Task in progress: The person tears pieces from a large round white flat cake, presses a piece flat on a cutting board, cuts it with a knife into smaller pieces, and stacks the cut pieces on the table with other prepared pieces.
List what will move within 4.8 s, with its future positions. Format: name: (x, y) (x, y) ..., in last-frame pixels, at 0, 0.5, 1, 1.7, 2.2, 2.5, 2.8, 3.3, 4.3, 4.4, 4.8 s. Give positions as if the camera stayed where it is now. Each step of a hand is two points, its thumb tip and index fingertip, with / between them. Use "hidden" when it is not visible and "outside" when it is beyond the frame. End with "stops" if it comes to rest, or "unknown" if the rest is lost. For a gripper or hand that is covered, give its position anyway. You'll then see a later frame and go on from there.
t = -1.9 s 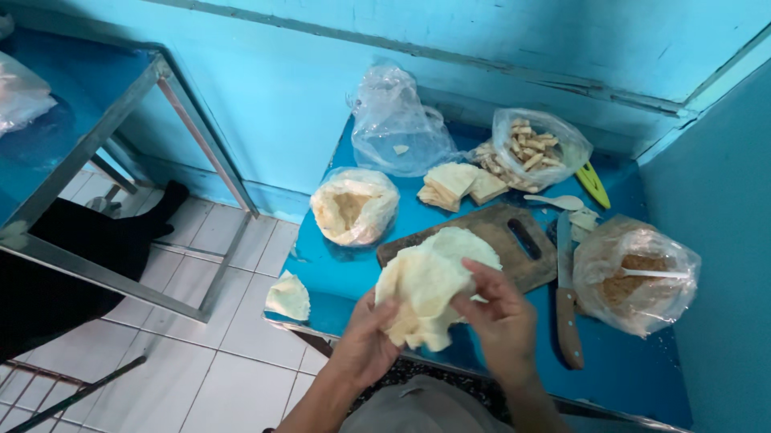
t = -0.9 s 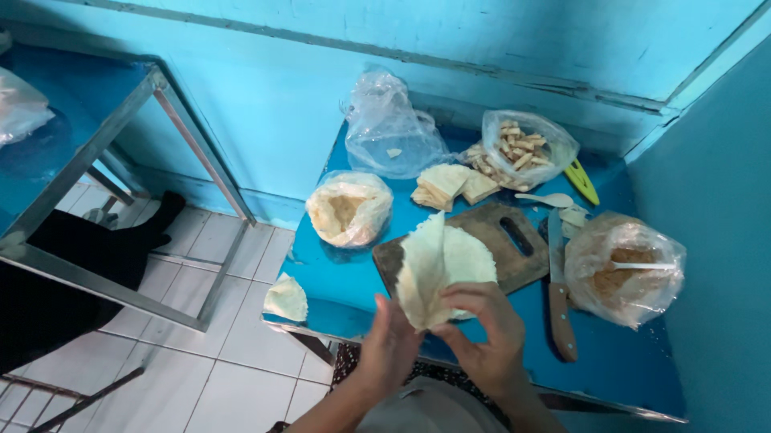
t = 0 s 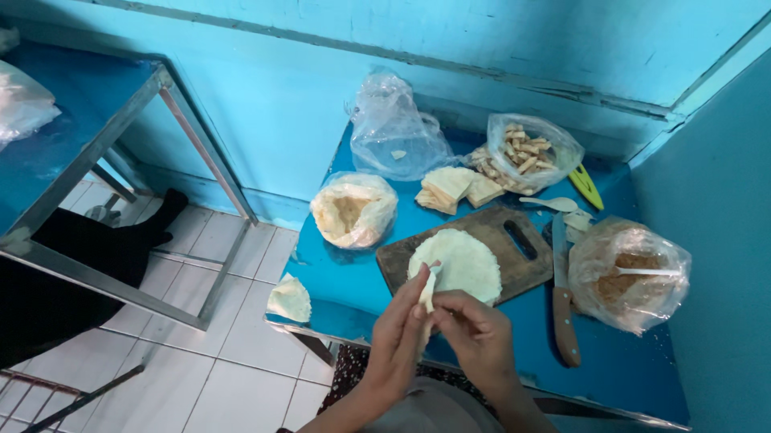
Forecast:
thin round white pastry sheet: (426, 301) (425, 313) (413, 311) (424, 309) (427, 303) (417, 299) (417, 311) (423, 312) (431, 303) (435, 302) (501, 309)
thin round white pastry sheet: (424, 303) (425, 310) (410, 307) (419, 309) (425, 308) (414, 302) (410, 313) (407, 320) (380, 298) (376, 297) (339, 277)
left hand: (421, 307)/(426, 269) (425, 313)/(418, 296) (406, 302)/(399, 294) (414, 311)/(425, 302) (416, 314)/(419, 303) (400, 310)/(412, 295) (390, 311)/(404, 299) (394, 311)/(409, 305) (347, 297)/(358, 297) (334, 290)/(349, 292) (287, 279)/(310, 260)
right hand: (440, 312)/(433, 304) (441, 310)/(440, 303) (424, 320)/(425, 282) (440, 303)/(447, 273) (441, 303)/(448, 281) (434, 302)/(437, 274) (440, 303)/(446, 291) (440, 296)/(442, 276) (468, 293)/(463, 283) (476, 295)/(468, 279) (543, 294)/(527, 281)

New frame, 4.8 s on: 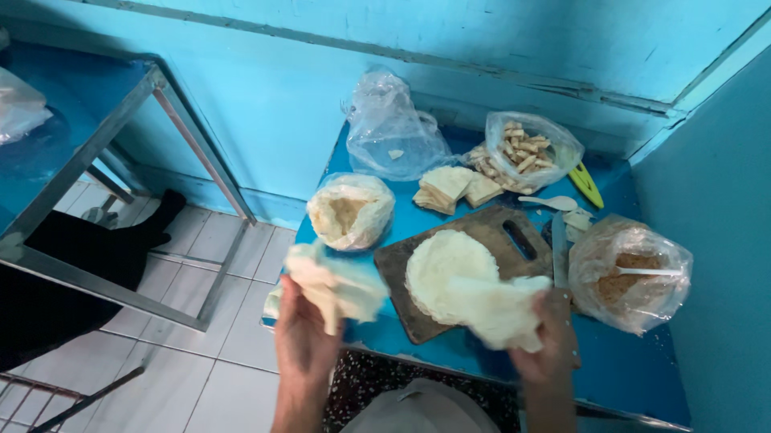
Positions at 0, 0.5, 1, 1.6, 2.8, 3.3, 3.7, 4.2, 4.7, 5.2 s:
thin round white pastry sheet: (500, 310) (479, 303) (452, 300) (473, 275) (438, 292) (463, 273) (460, 274) (467, 277) (464, 278) (458, 271)
thin round white pastry sheet: (334, 284) (354, 272) stops
left hand: (283, 283)/(306, 264) (409, 268)/(402, 231) (406, 263)/(403, 244) (416, 239)/(411, 229) (376, 244)/(398, 235) (432, 269)/(410, 218) (437, 266)/(435, 230) (442, 281)/(443, 236) (426, 288)/(436, 239) (462, 315)/(460, 278)
right hand: (543, 296)/(526, 283) (494, 280)/(486, 271) (470, 280)/(459, 256) (468, 253)/(465, 244) (483, 259)/(484, 257) (501, 230)/(503, 224) (477, 246)/(477, 232) (488, 258)/(485, 244) (485, 264)/(481, 254) (492, 264)/(489, 253)

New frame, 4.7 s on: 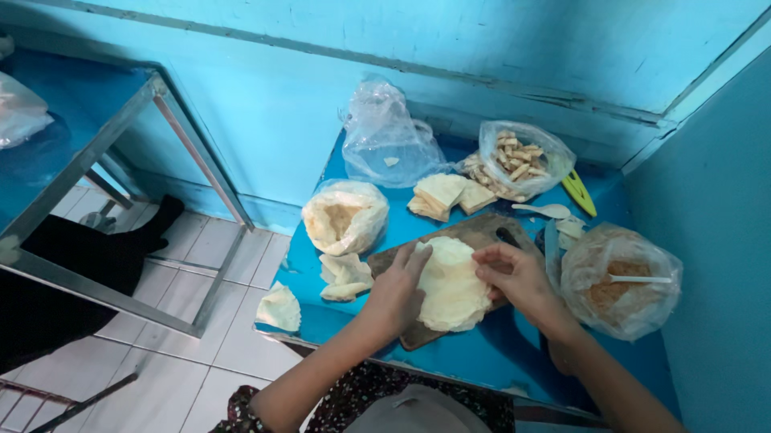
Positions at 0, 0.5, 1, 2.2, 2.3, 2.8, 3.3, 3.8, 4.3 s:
thin round white pastry sheet: (346, 277) (346, 277) (346, 277) (346, 277) (346, 277) (346, 277) (390, 275) (438, 286) (450, 251)
left hand: (419, 294)/(428, 246) (454, 321)/(453, 284) (439, 325)/(442, 299) (463, 338)/(459, 279) (464, 340)/(460, 280) (411, 306)/(401, 276) (358, 247)/(372, 250) (397, 264)/(413, 270) (420, 280)/(434, 267)
right hand: (478, 271)/(474, 261) (485, 271)/(482, 260) (487, 263)/(485, 250) (468, 259)/(475, 243) (467, 260)/(469, 245) (506, 279)/(506, 252) (474, 303)/(467, 283) (479, 280)/(473, 274) (485, 276)/(477, 266)

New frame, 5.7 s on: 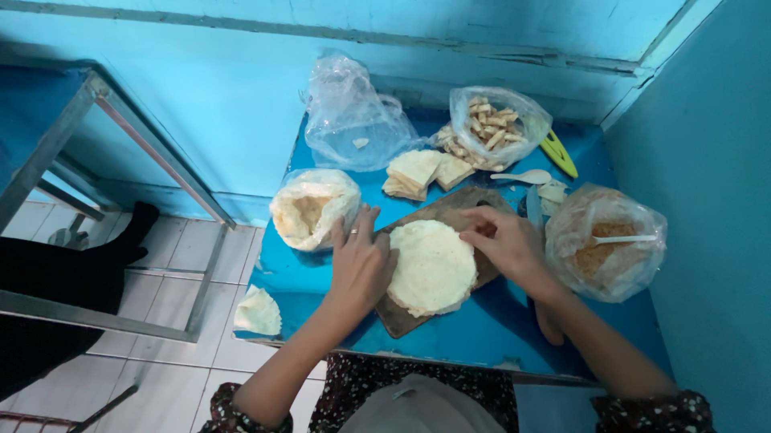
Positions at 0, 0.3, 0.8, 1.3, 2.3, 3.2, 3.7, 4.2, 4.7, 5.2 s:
knife with wooden handle: (536, 229) (536, 229) (538, 255) (559, 271) (524, 279) (561, 278) (561, 271) (550, 269) (546, 272) (541, 282)
left hand: (393, 252)/(383, 243) (389, 248)/(388, 237) (424, 295)/(443, 258) (393, 266)/(401, 239) (403, 308)/(417, 285) (428, 252)/(446, 230) (407, 272)/(430, 260) (409, 275)/(431, 260) (411, 275)/(432, 261) (404, 277)/(452, 248)
right hand: (462, 236)/(463, 212) (461, 237)/(462, 214) (520, 303)/(543, 270) (555, 321)/(577, 293) (538, 330)/(551, 299) (578, 328)/(583, 300) (573, 319)/(580, 292) (563, 320)/(574, 290) (561, 323)/(570, 295) (558, 323)/(560, 298)

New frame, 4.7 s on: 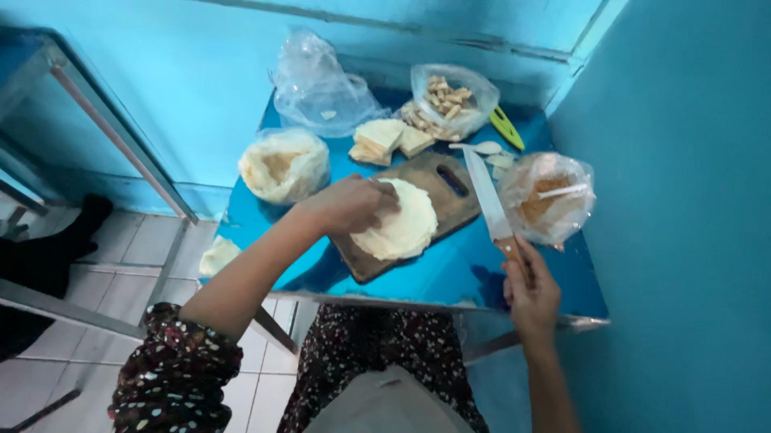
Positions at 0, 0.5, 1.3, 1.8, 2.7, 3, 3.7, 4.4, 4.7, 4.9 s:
knife with wooden handle: (498, 226) (493, 233) (430, 251) (423, 253) (416, 273) (421, 259) (428, 304) (438, 266) stops
left hand: (375, 228)/(395, 214) (369, 230)/(413, 203) (348, 192)/(385, 140) (359, 192)/(407, 159) (364, 218)/(411, 200) (358, 222)/(411, 200) (354, 232)/(410, 201) (361, 207)/(404, 170) (356, 192)/(396, 167) (357, 191)/(405, 171)
right hand: (511, 265)/(518, 240) (508, 265)/(510, 245) (456, 296)/(458, 260) (446, 293)/(443, 261) (435, 318)/(430, 283) (444, 292)/(441, 259) (456, 337)/(452, 311) (463, 315)/(466, 282) (470, 317)/(473, 285) (470, 316)/(475, 284)

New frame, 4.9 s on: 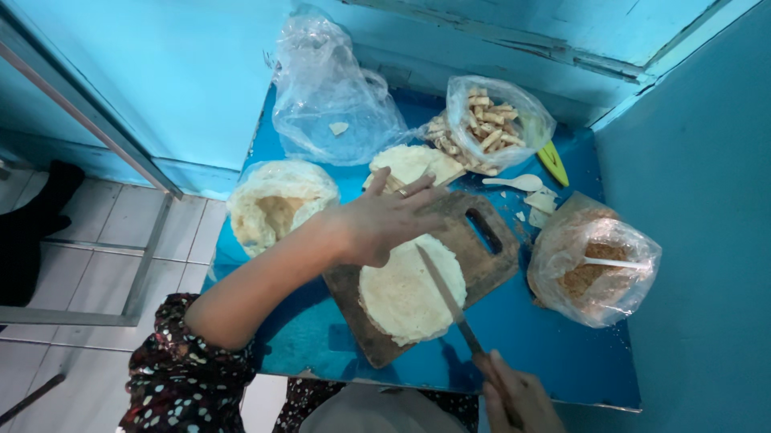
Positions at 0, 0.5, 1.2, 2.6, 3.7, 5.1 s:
knife with wooden handle: (461, 322) (440, 323) (432, 325) (430, 327) (437, 322) (439, 311)
left hand: (374, 249)/(433, 228) (364, 241)/(434, 221) (367, 237)/(433, 225) (382, 221)/(424, 204) (366, 297)/(438, 261) (365, 287)/(443, 251)
right hand: (489, 389)/(498, 354) (462, 375)/(466, 340) (459, 377)/(459, 347) (454, 378)/(456, 345) (454, 373)/(457, 335) (451, 358)/(455, 323)

